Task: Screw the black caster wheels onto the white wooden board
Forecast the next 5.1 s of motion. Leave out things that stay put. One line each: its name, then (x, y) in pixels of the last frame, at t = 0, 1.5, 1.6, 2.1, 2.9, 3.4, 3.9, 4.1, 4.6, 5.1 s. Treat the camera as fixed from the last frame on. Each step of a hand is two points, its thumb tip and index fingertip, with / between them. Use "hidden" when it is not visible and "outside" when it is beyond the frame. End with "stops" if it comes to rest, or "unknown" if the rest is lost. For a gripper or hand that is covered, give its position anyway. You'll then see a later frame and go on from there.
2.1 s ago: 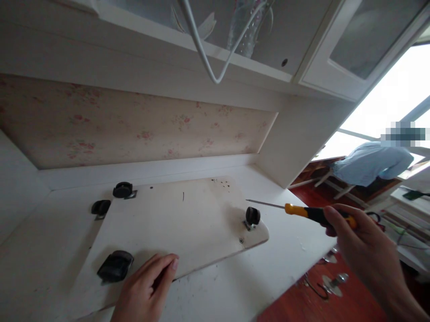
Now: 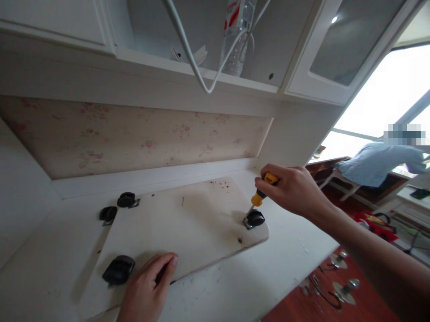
left hand: (176, 261)/(178, 261) (183, 262)/(185, 262) (183, 263)/(186, 262) (183, 263)/(186, 263) (182, 264)/(186, 263) (182, 264)/(186, 262) (183, 264)/(186, 262) (182, 264)/(186, 263) (183, 264)/(188, 263) (186, 264)/(189, 264)
right hand: (259, 180)/(266, 184) (249, 184)/(254, 181) (250, 183)/(262, 183) (254, 190)/(257, 183) (257, 199)/(255, 187) (253, 196)/(256, 187) (253, 191)/(266, 187) (254, 200)/(253, 189) (252, 193)/(269, 189) (256, 198)/(258, 190)

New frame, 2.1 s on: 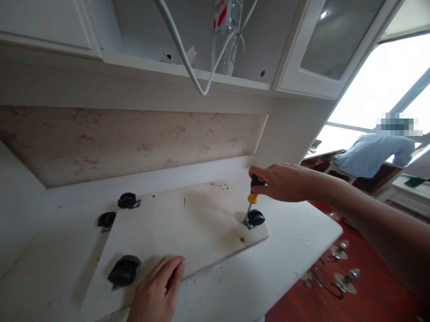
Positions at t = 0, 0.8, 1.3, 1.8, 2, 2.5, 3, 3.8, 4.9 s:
right hand: (250, 188)/(254, 180) (254, 196)/(252, 185) (250, 194)/(253, 184) (250, 189)/(262, 184) (251, 197)/(250, 186) (249, 191)/(266, 186) (253, 196)/(255, 188) (251, 191)/(249, 185) (245, 193)/(261, 188)

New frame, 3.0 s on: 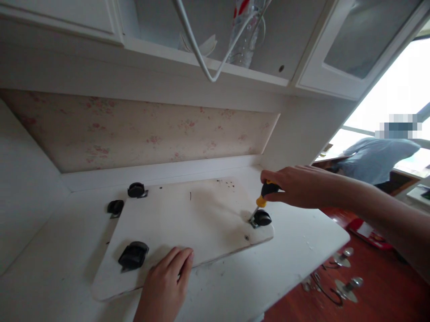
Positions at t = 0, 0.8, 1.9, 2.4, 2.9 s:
right hand: (262, 194)/(264, 186) (261, 190)/(259, 183) (255, 190)/(271, 187) (257, 186)/(272, 185) (263, 180)/(273, 181)

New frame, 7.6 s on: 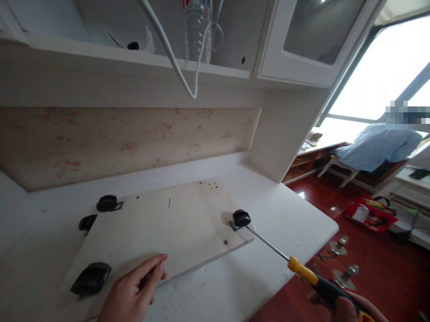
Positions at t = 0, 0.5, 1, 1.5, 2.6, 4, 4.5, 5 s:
yellow and black screwdriver: hidden (300, 259) (298, 236) hidden (257, 194) (258, 190) (262, 189) (261, 190)
black caster wheel: (241, 218) (238, 215) (231, 219) stops
left hand: (163, 266)/(167, 260) (167, 265)/(169, 261) (165, 267)/(163, 262) (153, 253)/(149, 253) stops

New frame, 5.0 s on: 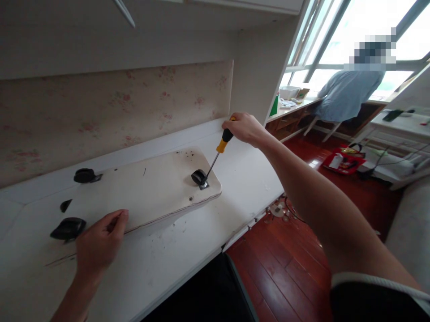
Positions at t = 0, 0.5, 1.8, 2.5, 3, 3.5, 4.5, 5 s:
yellow and black screwdriver: (222, 146) (222, 148) (208, 149) (207, 151) stops
right hand: (224, 125)/(227, 128) (223, 127)/(227, 130) (196, 133)/(213, 133) (195, 136)/(213, 136) (198, 141)/(209, 131) (195, 139)/(209, 133) (191, 138)/(205, 134) (188, 138)/(206, 129)

